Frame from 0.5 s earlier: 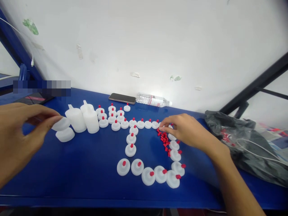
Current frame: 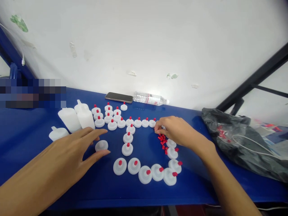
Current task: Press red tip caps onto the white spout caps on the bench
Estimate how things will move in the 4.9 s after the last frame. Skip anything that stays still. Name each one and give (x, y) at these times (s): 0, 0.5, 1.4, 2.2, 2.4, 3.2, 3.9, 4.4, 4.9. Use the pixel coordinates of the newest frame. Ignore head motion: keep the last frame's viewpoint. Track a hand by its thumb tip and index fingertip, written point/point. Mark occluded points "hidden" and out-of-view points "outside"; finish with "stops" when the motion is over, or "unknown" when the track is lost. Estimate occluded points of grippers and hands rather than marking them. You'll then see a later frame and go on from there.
white spout cap: hidden (109, 140) (119, 144) (119, 151) (118, 152) (113, 154) (108, 139) stops
white spout cap: (58, 133) (58, 133) (58, 133) (58, 133) (58, 133) (58, 133) (58, 133) (73, 143) (85, 152)
red tip cap: hidden hidden (132, 142) (131, 146) (129, 145) (127, 149) (107, 134) stops
right hand: (160, 130)/(157, 135) (142, 128)/(137, 130) (129, 145)/(130, 144) (140, 140)/(132, 150) (136, 142)/(133, 153) (129, 146)/(129, 151) (158, 126)/(158, 129) (157, 127)/(155, 131) (153, 129)/(148, 130)

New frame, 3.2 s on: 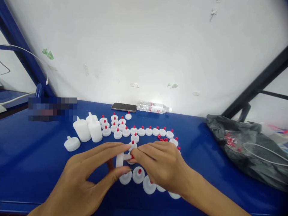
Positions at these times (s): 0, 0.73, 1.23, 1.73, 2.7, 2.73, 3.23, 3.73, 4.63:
white spout cap: (120, 160) (115, 146) stops
white spout cap: (72, 142) (72, 142) (84, 151) (95, 158) (113, 152) (115, 152) (123, 156) (127, 155) (106, 158)
red tip cap: (132, 157) (114, 142) stops
red tip cap: hidden hidden hidden hidden (138, 142) (138, 144) (138, 147) (138, 150) (116, 152)
left hand: (130, 165)/(130, 148) (111, 144)/(109, 142) unknown
right hand: (134, 153)/(134, 158) (162, 134)/(162, 137) (161, 134)/(160, 138) (157, 137)/(152, 137) (139, 144)/(138, 144) (138, 146)/(137, 146) (132, 154)/(133, 158) (135, 149)/(134, 155) (146, 138)/(142, 139)

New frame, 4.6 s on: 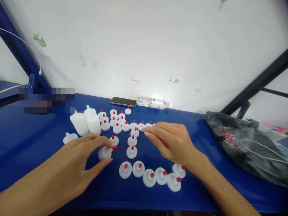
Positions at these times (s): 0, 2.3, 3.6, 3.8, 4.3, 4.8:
white spout cap: (105, 153) (98, 146) stops
white spout cap: (70, 139) (105, 143) (126, 148) (125, 145) (125, 151) (124, 151)
red tip cap: (115, 148) hidden hidden hidden (98, 142) (98, 142)
red tip cap: hidden (153, 130) (137, 141) (138, 141) (140, 146) (138, 148)
left hand: (114, 153)/(113, 145) (110, 147)/(113, 135) (127, 151)/(133, 140) (125, 152)/(130, 134) (125, 156)/(134, 140) (124, 157)/(137, 138)
right hand: (147, 133)/(142, 135) (154, 131)/(154, 132) (135, 143)/(135, 144) (135, 143)/(136, 146) (143, 145)/(138, 157) (149, 148)/(138, 157)

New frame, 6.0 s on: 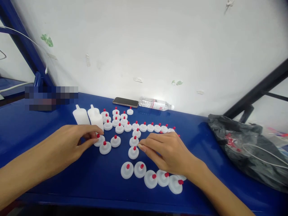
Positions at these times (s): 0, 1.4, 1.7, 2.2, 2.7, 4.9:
white spout cap: (80, 112) hidden (120, 147) (122, 151) (127, 153) (89, 145)
red tip cap: hidden hidden (160, 144) (141, 148) (138, 148) (87, 141)
right hand: (140, 146)/(141, 149) (165, 148)/(163, 150) (163, 143)/(161, 147) (137, 150)/(137, 150) (136, 149)/(134, 150) (158, 127)/(158, 131)

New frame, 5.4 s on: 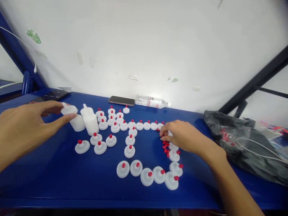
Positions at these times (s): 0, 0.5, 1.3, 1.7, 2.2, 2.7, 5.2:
white spout cap: (80, 122) (96, 136) (120, 149) (122, 148) (120, 153) (120, 157) (79, 139)
red tip cap: hidden hidden (136, 143) (137, 143) (135, 150) (130, 154) hidden
right hand: (165, 137)/(162, 139) (149, 140)/(152, 144) (132, 146)/(132, 147) (133, 144)/(133, 149) (144, 146)/(134, 156) (132, 150)/(134, 155) (164, 134)/(158, 135)

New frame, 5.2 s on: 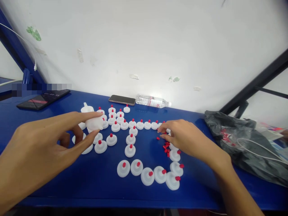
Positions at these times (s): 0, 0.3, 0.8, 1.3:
white spout cap: hidden (96, 131) (118, 144) (126, 150)
red tip cap: (158, 139) (157, 138) (142, 142) (138, 146)
right hand: (165, 133)/(158, 135) (162, 137)/(160, 141) (141, 145)/(141, 144) (135, 149)/(138, 149)

